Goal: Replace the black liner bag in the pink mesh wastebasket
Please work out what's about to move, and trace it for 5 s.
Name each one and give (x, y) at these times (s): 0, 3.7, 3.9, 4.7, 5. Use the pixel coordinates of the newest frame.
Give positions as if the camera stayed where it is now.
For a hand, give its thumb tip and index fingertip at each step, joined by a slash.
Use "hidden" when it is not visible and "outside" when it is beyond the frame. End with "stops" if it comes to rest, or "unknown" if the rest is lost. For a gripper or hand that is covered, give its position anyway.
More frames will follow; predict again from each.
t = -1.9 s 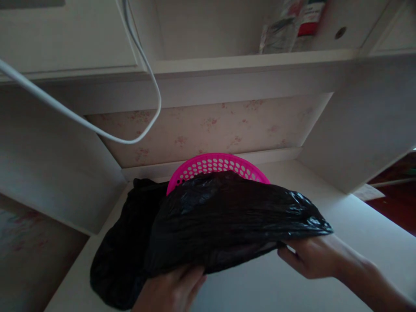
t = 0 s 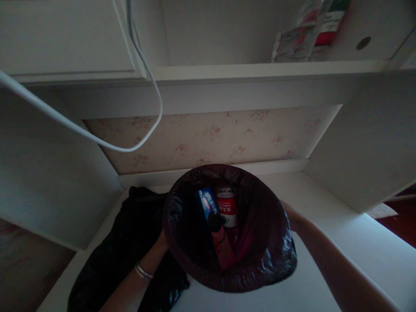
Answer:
black liner bag with trash: (229, 230) hidden hidden (218, 240) (214, 230)
pink mesh wastebasket: (228, 238) hidden hidden (217, 253) (217, 253)

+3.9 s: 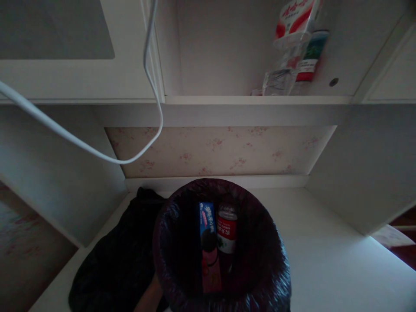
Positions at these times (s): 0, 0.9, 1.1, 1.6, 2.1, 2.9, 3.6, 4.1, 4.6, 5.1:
black liner bag with trash: hidden (212, 243) (209, 232) (203, 235) (205, 227) (210, 217) (208, 196) (207, 193) (206, 195) (199, 194)

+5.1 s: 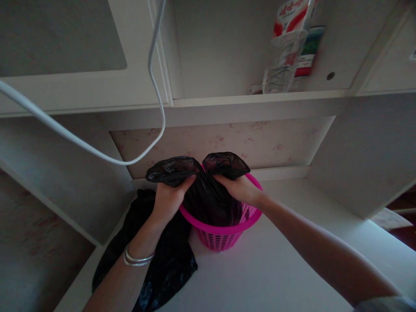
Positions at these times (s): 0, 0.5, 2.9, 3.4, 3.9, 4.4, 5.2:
black liner bag with trash: (208, 189) (211, 192) (225, 287) (226, 257) (225, 257) (223, 250) (228, 249)
left hand: (195, 175)/(191, 168) (210, 192)/(206, 181) (203, 269)/(206, 239) (147, 203)/(141, 200) (134, 201)/(130, 196) (133, 199)/(132, 197) (134, 199)/(136, 195)
right hand: (212, 173)/(206, 169) (207, 199)/(199, 190) unknown

